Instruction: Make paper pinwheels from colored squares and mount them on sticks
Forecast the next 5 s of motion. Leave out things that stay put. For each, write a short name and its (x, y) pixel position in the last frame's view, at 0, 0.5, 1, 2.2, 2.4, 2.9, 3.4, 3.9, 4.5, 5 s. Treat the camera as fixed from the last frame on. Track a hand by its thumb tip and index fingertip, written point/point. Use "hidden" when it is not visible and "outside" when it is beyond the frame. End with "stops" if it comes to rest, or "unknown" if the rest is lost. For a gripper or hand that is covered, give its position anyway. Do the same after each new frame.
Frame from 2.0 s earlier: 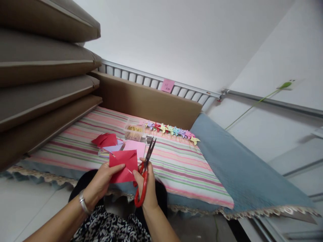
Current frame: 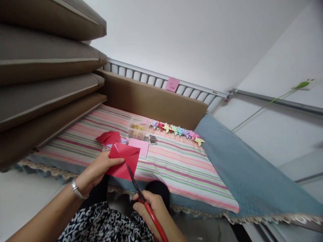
red paper square with diagonal slits: (123, 161) (123, 161) (119, 158) (128, 166) (127, 165) (121, 162) (122, 163) stops
red-handled scissors: (145, 203) (145, 202) (150, 204) (149, 169) (150, 170) (147, 201) (145, 206) stops
left hand: (128, 159)/(128, 156) (128, 159)/(128, 156) (124, 156)/(124, 154) (131, 164)/(134, 160) (130, 163)/(131, 158) (124, 160)/(124, 158) (125, 161)/(125, 159) stops
right hand: (132, 204)/(131, 202) (132, 203)/(132, 202) (147, 211)/(140, 199) (140, 168)/(145, 159) (140, 169)/(144, 160) (137, 201)/(136, 191) (133, 209)/(134, 207) (133, 210)/(133, 207) (135, 208)/(134, 206) (135, 208)/(134, 206)

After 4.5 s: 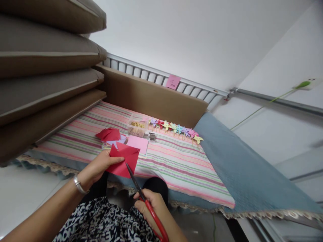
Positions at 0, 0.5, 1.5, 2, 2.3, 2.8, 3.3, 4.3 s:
red paper square with diagonal slits: (124, 160) (124, 160) (124, 161) (124, 160) (119, 156) (130, 178) (132, 166) (120, 161)
red-handled scissors: (145, 200) (145, 200) (145, 200) (145, 200) (150, 202) (162, 176) (155, 165) (145, 202)
left hand: (128, 158)/(127, 155) (127, 159)/(127, 155) (128, 159)/(128, 156) (128, 159)/(127, 156) (124, 155)/(122, 154) (134, 177)/(135, 174) (129, 163)/(131, 166) (122, 160)/(124, 159)
right hand: (134, 203)/(133, 201) (135, 203)/(134, 201) (134, 203)/(133, 202) (134, 203)/(134, 200) (146, 207)/(140, 197) (150, 174)/(152, 163) (145, 166)/(148, 156) (135, 205)/(133, 201)

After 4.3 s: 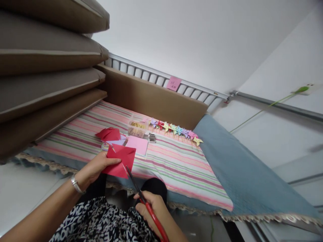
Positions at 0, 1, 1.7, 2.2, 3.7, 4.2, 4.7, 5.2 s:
red paper square with diagonal slits: (120, 161) (122, 162) (119, 158) (119, 158) (125, 131) (127, 123) (146, 121) (133, 125)
red-handled scissors: (145, 202) (143, 201) (143, 201) (157, 192) (167, 153) (164, 151) stops
left hand: (123, 160)/(124, 159) (126, 161)/(127, 159) (123, 157)/(123, 156) (122, 157)/(124, 154) (129, 131)/(129, 132) (121, 122)/(128, 119) (131, 121)/(132, 122) (132, 126)/(131, 123)
right hand: (135, 205)/(133, 201) (132, 203)/(131, 200) (138, 208)/(134, 199) (146, 198)/(147, 186) (160, 150)/(162, 147) (139, 120)/(133, 124) (148, 124)/(146, 124) (138, 131)/(133, 127)

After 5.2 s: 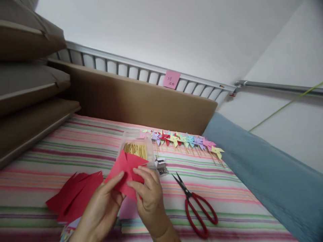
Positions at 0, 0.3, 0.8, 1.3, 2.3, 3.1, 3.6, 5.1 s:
red paper square with diagonal slits: (127, 174) (118, 171) (116, 171) (119, 170) (129, 174) (131, 176) (130, 187) (114, 176)
left hand: (126, 175)/(123, 171) (117, 170)/(117, 166) (118, 170)/(116, 168) (120, 171)/(119, 168) (133, 175)/(130, 173) (137, 178)/(134, 173) (135, 186)/(132, 184) (117, 173)/(114, 174)
right hand: (141, 185)/(127, 183) (138, 188)/(123, 182) (131, 189)/(122, 184) (130, 188)/(121, 187) (133, 182)/(132, 186) (135, 179)/(134, 184) (139, 184)/(143, 163) (132, 187)/(123, 183)

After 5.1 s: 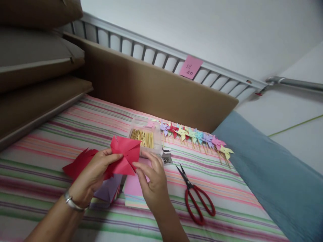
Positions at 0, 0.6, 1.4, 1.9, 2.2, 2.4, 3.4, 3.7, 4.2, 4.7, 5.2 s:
red paper square with diagonal slits: (124, 156) (132, 159) (137, 162) (138, 162) (138, 165) (139, 166) (139, 161) (143, 164) (143, 164) (139, 161) (138, 156)
left hand: (128, 154)/(125, 154) (136, 161)/(133, 160) (142, 165)/(138, 165) (142, 166)/(137, 165) (141, 168)/(138, 167) (141, 168)/(138, 167) (143, 161)/(139, 162) (147, 165)/(146, 162) (146, 163)/(144, 163) (141, 159)/(139, 161) (139, 157)/(134, 160)
right hand: (141, 168)/(133, 164) (136, 170)/(134, 170) (140, 168)/(139, 170) (142, 167)/(140, 169) (157, 162)/(159, 153) (153, 166)/(150, 165) (146, 164)/(144, 170) (147, 167)/(145, 161) (148, 167)/(144, 167) (147, 168)/(142, 166) (139, 172)/(131, 165)

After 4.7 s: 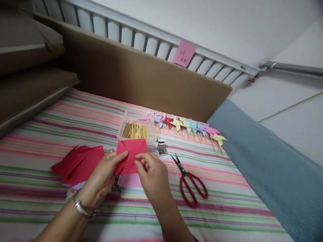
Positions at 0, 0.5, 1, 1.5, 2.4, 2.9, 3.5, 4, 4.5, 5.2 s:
red paper square with diagonal slits: (130, 155) (129, 149) (129, 150) (125, 151) (130, 154) (131, 154) (130, 156) (134, 165) (139, 159) (129, 153)
left hand: (132, 153)/(131, 155) (129, 151)/(125, 154) (128, 151)/(123, 152) (128, 151)/(125, 150) (133, 154)/(131, 149) (134, 154)/(133, 149) (134, 157)/(128, 148) (137, 163)/(133, 153) (138, 159)/(138, 158) (130, 153)/(129, 153)
right hand: (139, 161)/(134, 160) (130, 166)/(122, 159) (124, 168)/(118, 169) (124, 167)/(120, 169) (134, 160)/(133, 163) (135, 159)/(135, 162) (141, 157)/(143, 149) (136, 165)/(140, 145) (141, 157)/(149, 140) (137, 157)/(145, 141)

